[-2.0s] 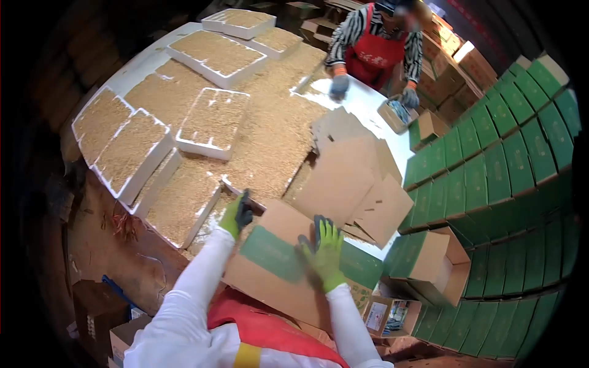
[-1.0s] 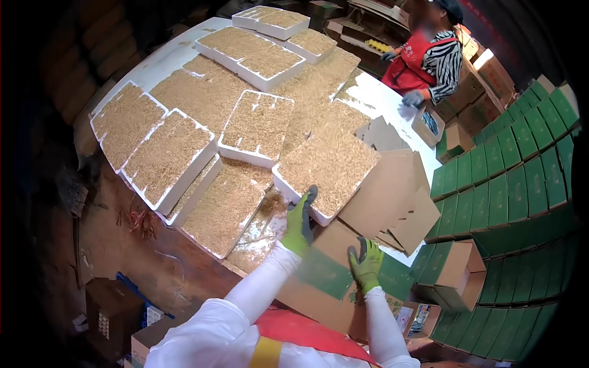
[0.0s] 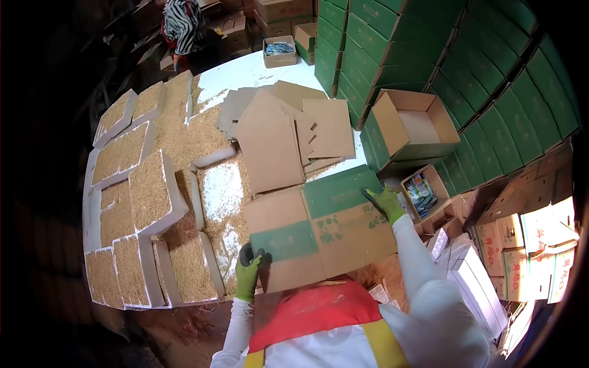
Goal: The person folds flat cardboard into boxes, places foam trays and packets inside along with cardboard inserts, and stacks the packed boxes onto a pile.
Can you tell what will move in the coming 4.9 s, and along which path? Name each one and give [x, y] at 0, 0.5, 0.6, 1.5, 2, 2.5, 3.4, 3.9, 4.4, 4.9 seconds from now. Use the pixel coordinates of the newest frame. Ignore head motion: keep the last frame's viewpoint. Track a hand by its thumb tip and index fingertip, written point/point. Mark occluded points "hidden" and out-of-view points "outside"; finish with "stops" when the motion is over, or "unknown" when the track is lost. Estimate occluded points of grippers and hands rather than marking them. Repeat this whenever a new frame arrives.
green and brown cardboard box: [320, 228] [282, 237] [286, 234] [286, 234] [280, 240] [278, 239] [238, 240] [245, 221] [257, 223] [267, 220]
stack of flat cardboard boxes: [320, 231] [284, 240] stops
left hand: [256, 254]/[251, 244] [217, 267]/[204, 255] [217, 259]/[201, 247] [272, 237]/[264, 220] [223, 282]/[210, 273] [233, 308]/[213, 280] [262, 303]/[249, 284] [224, 260]/[219, 243] [227, 246]/[216, 225] [215, 246]/[194, 240]
right hand: [363, 192]/[381, 182] [387, 180]/[407, 160] [408, 162]/[425, 137] [398, 168]/[410, 145] [396, 213]/[405, 202] [342, 244]/[355, 218] [212, 206]/[204, 192] [243, 202]/[215, 154] [246, 222]/[227, 198] [270, 185]/[290, 184]

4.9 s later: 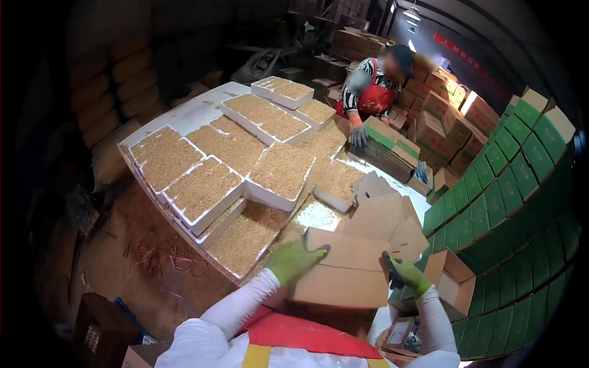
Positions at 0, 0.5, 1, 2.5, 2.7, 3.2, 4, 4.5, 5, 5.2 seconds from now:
white foam tray of sawdust: [281, 174] [281, 174] [281, 174] [337, 281] [326, 284] [329, 283] [325, 285] [325, 285] hidden hidden
green and brown cardboard box: [341, 271] [327, 280] [321, 278] [292, 248] [324, 285] [330, 281] [324, 283] stops
brown cardboard insert sheet: hidden hidden hidden [375, 226] [375, 226] [375, 226] [368, 218] [405, 208] [339, 264] [335, 268]
small blue packet: hidden hidden hidden hidden hidden hidden [415, 337] [420, 296] hidden hidden
left hand: [329, 255]/[303, 236] [297, 263]/[286, 245] [295, 265]/[285, 247] [290, 248]/[293, 234] [291, 250]/[295, 236] [309, 225]/[306, 216] [350, 208]/[348, 197] [344, 216]/[363, 208] [313, 297]/[334, 283] [287, 259]/[292, 236]
right hand: [387, 255]/[389, 264] [357, 316]/[365, 296] [305, 152]/[310, 147] [367, 285]/[373, 281] [357, 293]/[365, 293] [298, 289]/[292, 271] [416, 335]/[423, 335] [411, 311]/[418, 303] [394, 306]/[398, 299] [365, 305]/[380, 289]

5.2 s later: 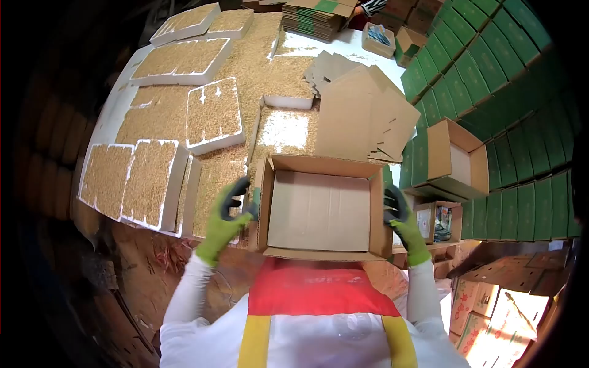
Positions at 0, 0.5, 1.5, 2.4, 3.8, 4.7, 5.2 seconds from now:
green and brown cardboard box: [320, 208] [328, 194] [467, 154] stops
green and brown cardboard box: [387, 204] [387, 204] [387, 204] [315, 212] [331, 197] [326, 183] [330, 188]
brown cardboard insert sheet: [319, 212] [348, 196] [476, 163] [481, 161] stops
left hand: [261, 213]/[254, 182] [285, 188]/[286, 184] [439, 144]/[425, 150] [255, 189]/[255, 158] [319, 266]/[321, 224] [313, 192]/[314, 172] [305, 187]/[266, 175]
right hand: [377, 219]/[387, 190] [375, 203]/[389, 178] [487, 198]/[479, 189] [389, 187]/[395, 160] [299, 147]/[301, 133] [352, 163]/[340, 139] [381, 156]/[384, 161]

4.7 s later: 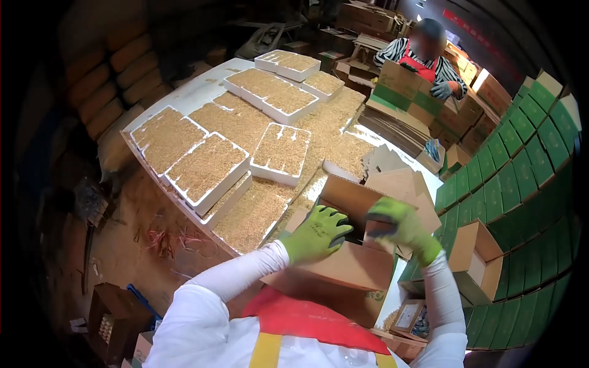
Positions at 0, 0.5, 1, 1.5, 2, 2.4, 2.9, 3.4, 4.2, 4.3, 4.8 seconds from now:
white foam tray of sawdust: [281, 153] [281, 153] [281, 153] [281, 151] [300, 158] [331, 165] [325, 253] [316, 260] [327, 264] stops
green and brown cardboard box: [348, 244] [346, 253] [322, 258] [319, 250] [317, 248] [323, 247] [319, 288] [318, 257] stops
brown cardboard insert sheet: [394, 187] [394, 187] [394, 187] [394, 187] [394, 187] [394, 187] [394, 187] [394, 187] [374, 201] [371, 198] [385, 187]
left hand: [340, 240]/[348, 226] [338, 233]/[310, 214] [280, 236]/[277, 223] [283, 243]/[270, 221] [288, 236]/[273, 216] [283, 238]/[274, 214] [272, 235]/[275, 223] [275, 234]/[275, 223] [358, 203]/[350, 208] [358, 198]/[348, 198] [352, 185]/[362, 175]
right hand: [379, 227]/[378, 208] [397, 239]/[398, 246] [355, 300]/[363, 276] [293, 184]/[295, 167] [315, 161]/[319, 170] [366, 164]/[364, 163] [368, 248]/[374, 240] [338, 262]/[350, 263] [430, 340]/[437, 335] [431, 328]/[439, 325] [426, 314]/[432, 311]

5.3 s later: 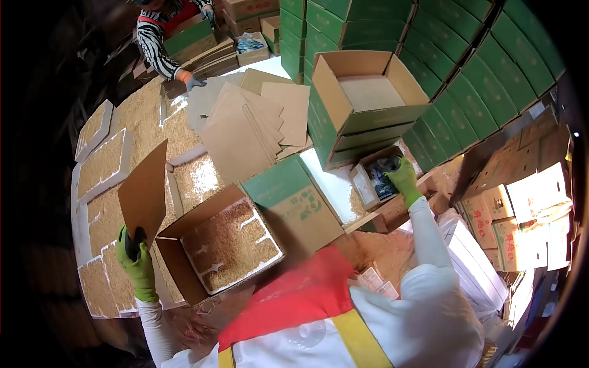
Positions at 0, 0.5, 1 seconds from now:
brown cardboard insert sheet: [144, 195] [143, 209] [213, 253]
small blue packet: [387, 167] [344, 147] hidden
left hand: [138, 242]/[130, 224] [142, 254]/[133, 237] [225, 285]/[224, 262]
right hand: [385, 170]/[391, 160] [342, 168]/[354, 158] [279, 202]/[277, 193]

